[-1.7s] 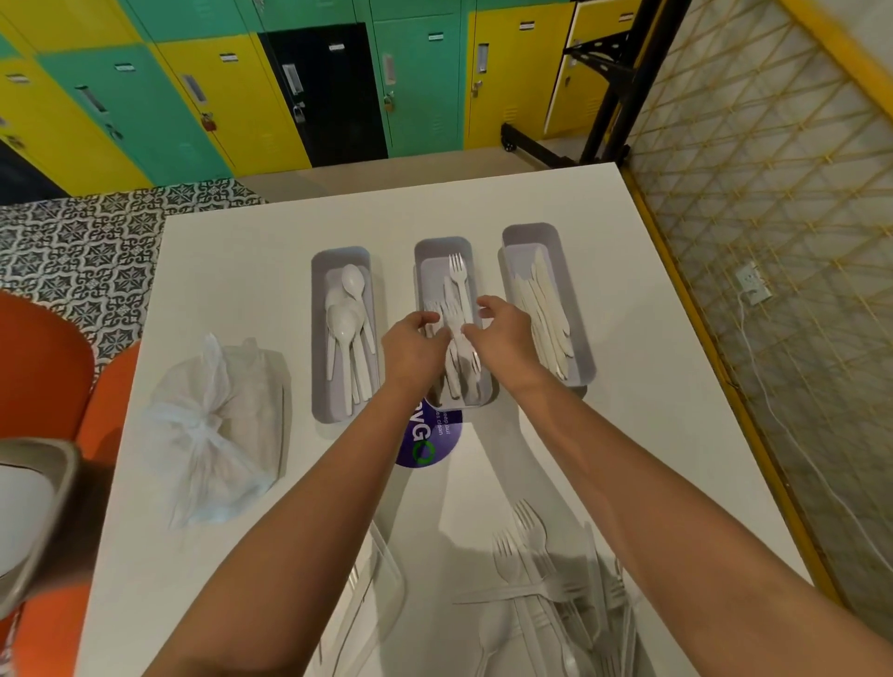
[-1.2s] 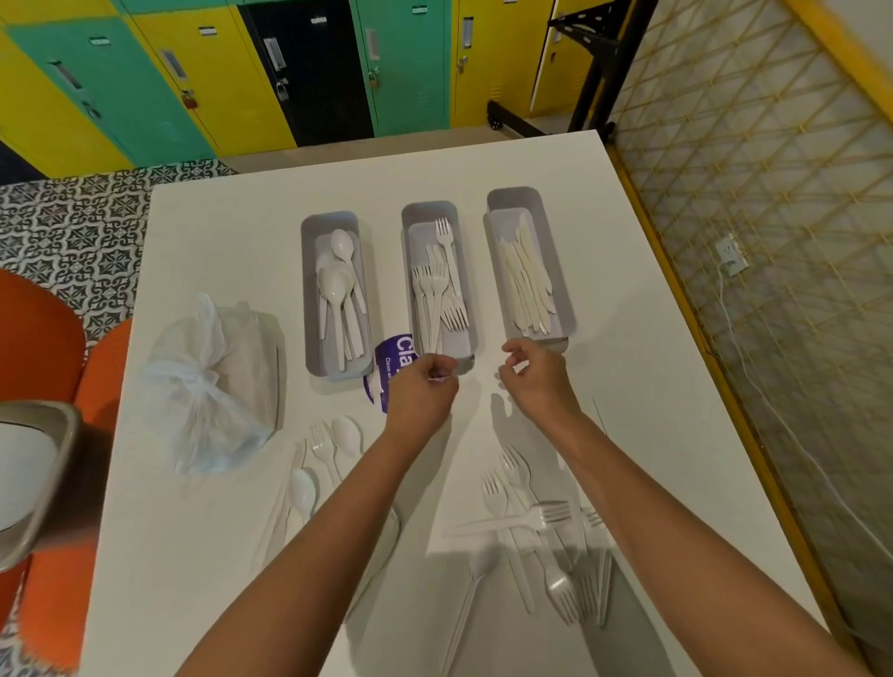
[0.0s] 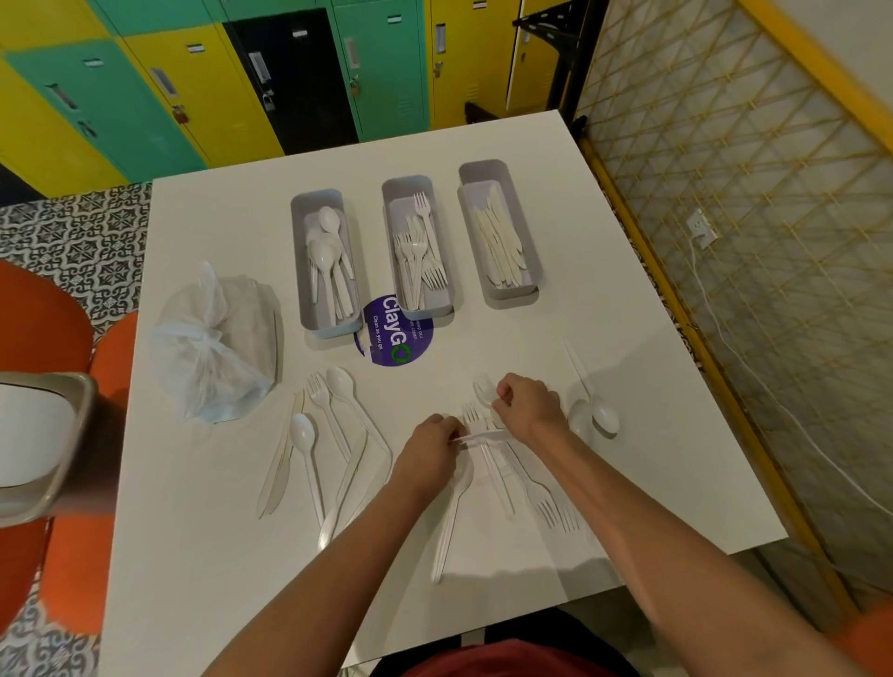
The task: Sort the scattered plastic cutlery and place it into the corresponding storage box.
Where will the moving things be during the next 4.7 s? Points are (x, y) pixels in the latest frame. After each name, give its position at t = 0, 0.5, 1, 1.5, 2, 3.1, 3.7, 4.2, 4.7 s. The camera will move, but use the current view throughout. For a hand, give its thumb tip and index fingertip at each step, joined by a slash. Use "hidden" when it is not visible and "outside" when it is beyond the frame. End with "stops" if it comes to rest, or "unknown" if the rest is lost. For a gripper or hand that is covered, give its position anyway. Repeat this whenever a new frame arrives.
white plastic fork: (477, 437) (441, 363) (406, 281) (404, 252) hidden hidden hidden hidden hidden
white plastic fork: (502, 415) (519, 337) (465, 295) (428, 256) hidden hidden hidden hidden hidden
white plastic spoon: (451, 516) (451, 516) (451, 516) (451, 516) (451, 516) (443, 480) (422, 406) (348, 307) (330, 265)
white plastic fork: (491, 463) (491, 463) (491, 463) (491, 463) (491, 463) (490, 452) (477, 398) (443, 304) (417, 257)
left hand: (454, 440)/(461, 439) (422, 389)/(426, 379) (403, 330)/(399, 306) (399, 257)/(394, 243) (420, 327)/(432, 322) (445, 482)/(438, 473) (411, 402)/(416, 407) (354, 319)/(345, 300) (325, 261)/(320, 248)
right hand: (500, 397)/(498, 400) (524, 331)/(507, 318) (478, 288)/(470, 285) (422, 238)/(432, 223) (466, 305)/(463, 292) (502, 461)/(502, 453) (480, 405)/(480, 419) (444, 313)/(437, 311) (417, 253)/(421, 249)

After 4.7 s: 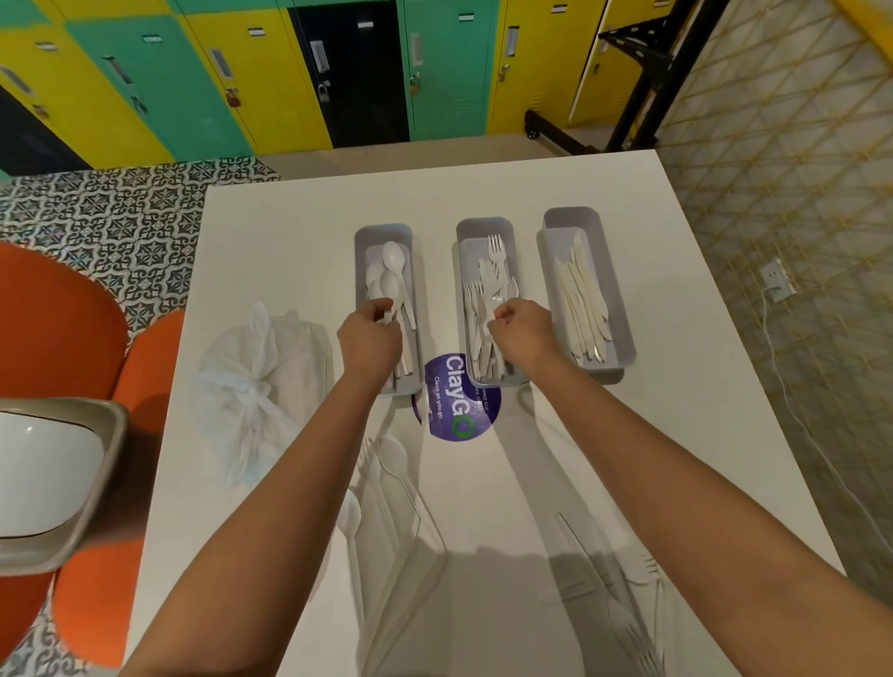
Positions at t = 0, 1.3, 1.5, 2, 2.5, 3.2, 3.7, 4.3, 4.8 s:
white plastic spoon: (352, 544) (355, 525) (355, 535) (346, 522) (366, 424) (387, 317) (386, 323) hidden hidden
white plastic fork: (377, 482) (377, 482) (383, 489) (380, 496) (409, 392) (479, 316) (501, 314) hidden hidden
left hand: (393, 319)/(387, 300) (359, 559)/(342, 556) (354, 579)/(343, 586) (333, 566)/(336, 566) (357, 473)/(356, 448) (383, 352)/(384, 333) (387, 338)/(373, 318) (374, 455)/(376, 438) (343, 549)/(342, 512)
right hand: (497, 319)/(498, 310) (377, 523)/(392, 504) (380, 528)/(392, 512) (391, 524)/(390, 526) (422, 440)/(415, 438) (491, 348)/(484, 347) (504, 329)/(510, 309) (455, 471)/(450, 472) (413, 566)/(402, 547)

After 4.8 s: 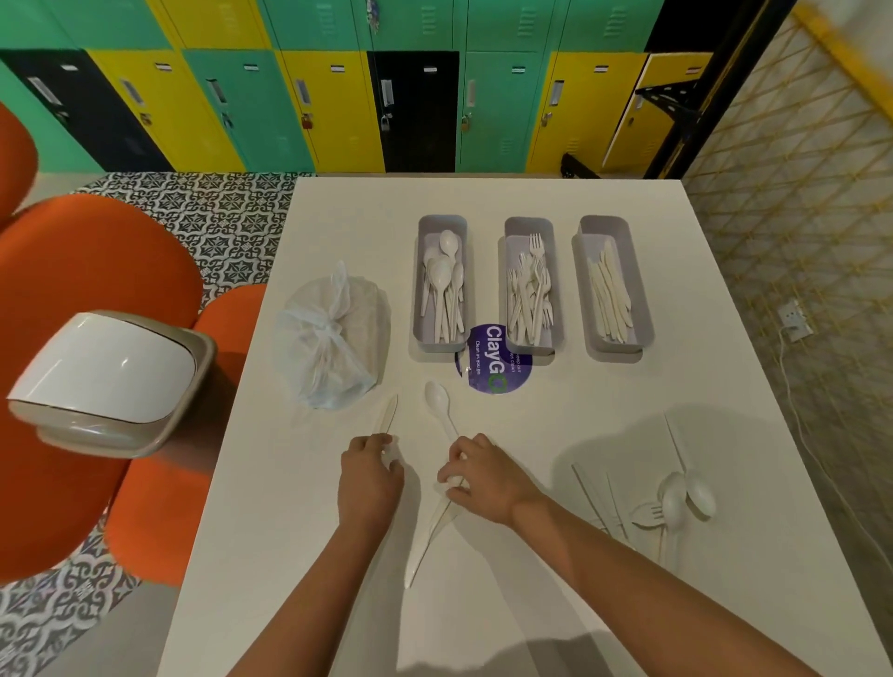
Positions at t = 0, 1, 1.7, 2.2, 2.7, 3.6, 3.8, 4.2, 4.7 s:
white plastic knife: (382, 436) (409, 418) (552, 332) (604, 289) hidden hidden hidden hidden hidden
white plastic knife: (435, 523) (451, 480) (627, 319) (643, 293) hidden hidden hidden hidden hidden
white plastic spoon: (448, 423) (448, 423) (448, 423) (448, 423) (448, 423) (447, 414) (447, 418) (453, 403) (451, 316)
white plastic knife: (444, 521) (444, 521) (444, 521) (444, 521) (444, 521) (444, 521) (450, 520) (469, 480) (589, 349)
left hand: (389, 464)/(390, 436) (387, 441)/(393, 432) (536, 354)/(545, 344) (600, 307)/(595, 297) (557, 315)/(565, 310) (455, 429)/(440, 404) (446, 431)/(436, 410) (438, 410)/(441, 398) (446, 329)/(437, 315)
right hand: (448, 485)/(438, 473) (512, 465)/(483, 461) (629, 354)/(622, 360) (642, 317)/(647, 326) (618, 330)/(617, 326) (488, 521)/(471, 505) (493, 511)/(482, 507) (521, 469)/(504, 462) (597, 382)/(603, 391)

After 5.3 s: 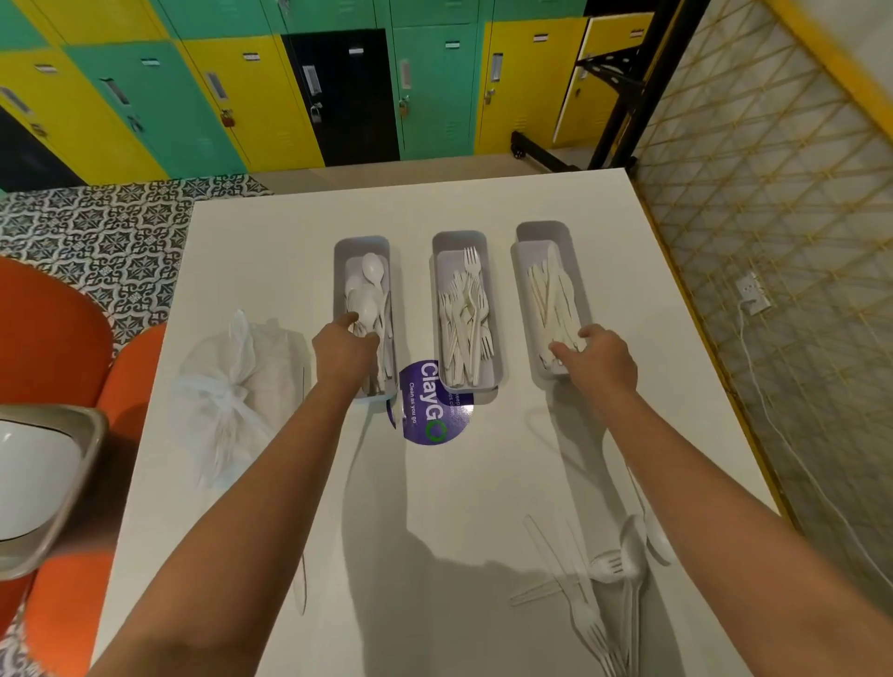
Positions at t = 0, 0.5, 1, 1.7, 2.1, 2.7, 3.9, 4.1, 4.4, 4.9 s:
white plastic fork: (565, 589) (565, 589) (565, 589) (565, 589) (542, 580) (492, 437) (465, 332) hidden hidden hidden
white plastic fork: (586, 579) (586, 579) (586, 579) (586, 579) (577, 583) (583, 478) (485, 340) hidden hidden hidden
left hand: (368, 333)/(352, 313) (371, 411)/(373, 396) (457, 540)/(468, 519) (540, 568)/(547, 554) (523, 554)/(530, 547) (474, 468)/(477, 451) (452, 370)/(455, 356) (466, 406)/(475, 393) (503, 467)/(512, 452) (558, 571)/(568, 558)
right hand: (556, 342)/(577, 339) (543, 416)/(543, 405) (582, 527)/(577, 518) (598, 594)/(601, 600) (585, 598)/(599, 632) (580, 490)/(573, 480) (511, 371)/(509, 354) (544, 407)/(539, 390) (613, 473)/(605, 453) (688, 566)/(676, 548)

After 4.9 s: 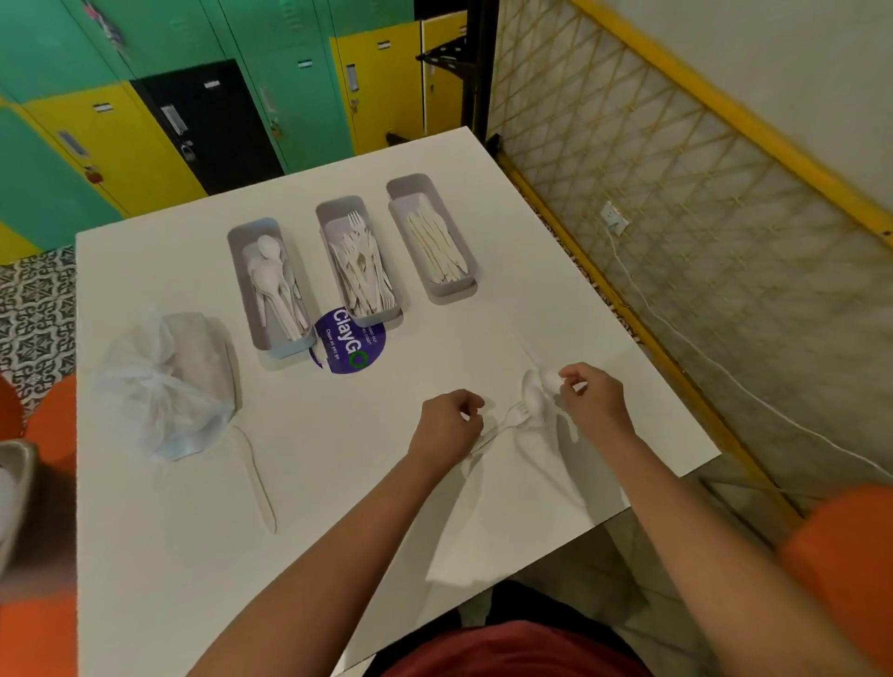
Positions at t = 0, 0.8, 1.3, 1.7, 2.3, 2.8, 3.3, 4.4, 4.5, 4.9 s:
white plastic spoon: (539, 412) (536, 416) (525, 407) (442, 363) (309, 347) (256, 322) (256, 293) hidden hidden hidden
white plastic spoon: hidden (536, 360) (544, 358) (488, 331) (377, 316) (305, 307) (287, 300) (293, 311) stops
white plastic spoon: hidden hidden (534, 419) (534, 419) (534, 419) (534, 419) (534, 419) (534, 419) (534, 419) (528, 436)
left hand: (472, 414)/(480, 406) (547, 434)/(532, 425) (518, 421)/(515, 425) (443, 381)/(442, 375) (324, 379)/(327, 353) (257, 351)/(269, 331) (256, 307)/(247, 294) (436, 386)/(444, 379) (463, 402)/(469, 397) (529, 444)/(522, 440)
right hand: (569, 385)/(560, 377) (553, 380)/(552, 369) (578, 379)/(567, 374) (516, 361)/(512, 357) (401, 341)/(405, 341) (328, 324)/(331, 328) (286, 301)/(307, 307) (522, 359)/(509, 360) (523, 376)/(512, 374) (510, 405)/(498, 395)

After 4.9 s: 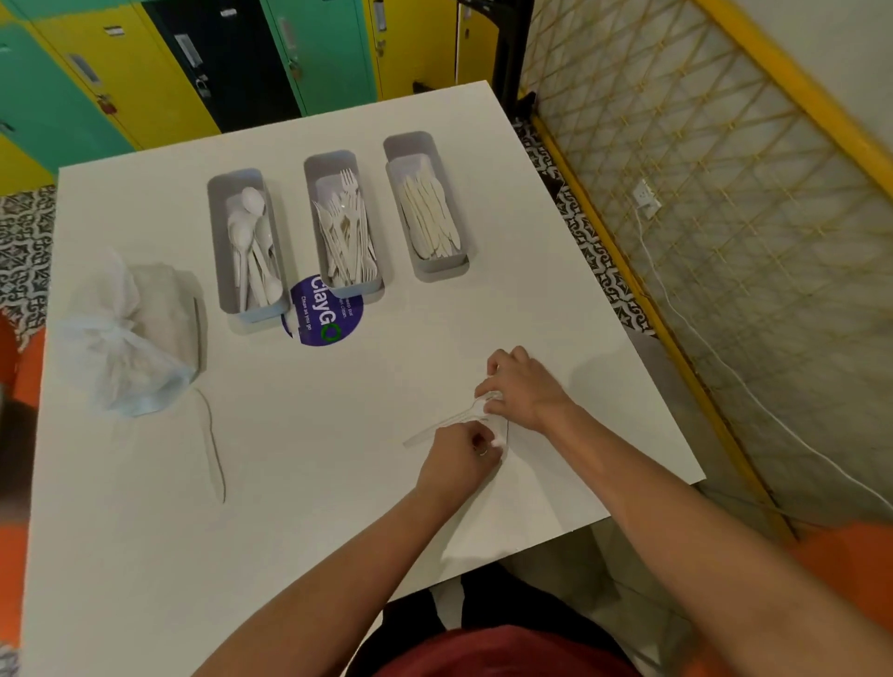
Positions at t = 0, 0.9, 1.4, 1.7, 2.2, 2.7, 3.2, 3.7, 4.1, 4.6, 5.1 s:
white plastic spoon: (497, 436) (482, 385) (396, 359) (350, 355) (282, 329) (250, 278) (244, 228) hidden hidden hidden hidden
white plastic fork: (453, 420) (506, 320) (466, 294) (417, 304) (360, 300) (339, 243) (325, 210) hidden hidden hidden hidden
white plastic knife: (211, 445) (211, 445) (211, 445) (211, 445) (211, 445) (211, 445) (211, 445) (211, 445) (211, 445) (192, 439) (211, 436)
left hand: (495, 445)/(491, 438) (462, 414)/(472, 405) (390, 388)/(391, 385) (342, 381)/(349, 374) (273, 346)/(275, 337) (246, 298)/(250, 280) (235, 248)/(238, 233) (244, 329)/(253, 315) (249, 404)/(257, 384) (222, 457)/(203, 426) (201, 470)/(217, 444)
right hand: (483, 400)/(473, 387) (540, 335)/(530, 335) (487, 326)/(481, 322) (448, 331)/(442, 326) (401, 332)/(395, 327) (379, 278)/(374, 273) (357, 241)/(358, 237) (334, 307)/(333, 290) (336, 380)/(331, 357) (341, 445)/(340, 385) (343, 446)/(340, 384)

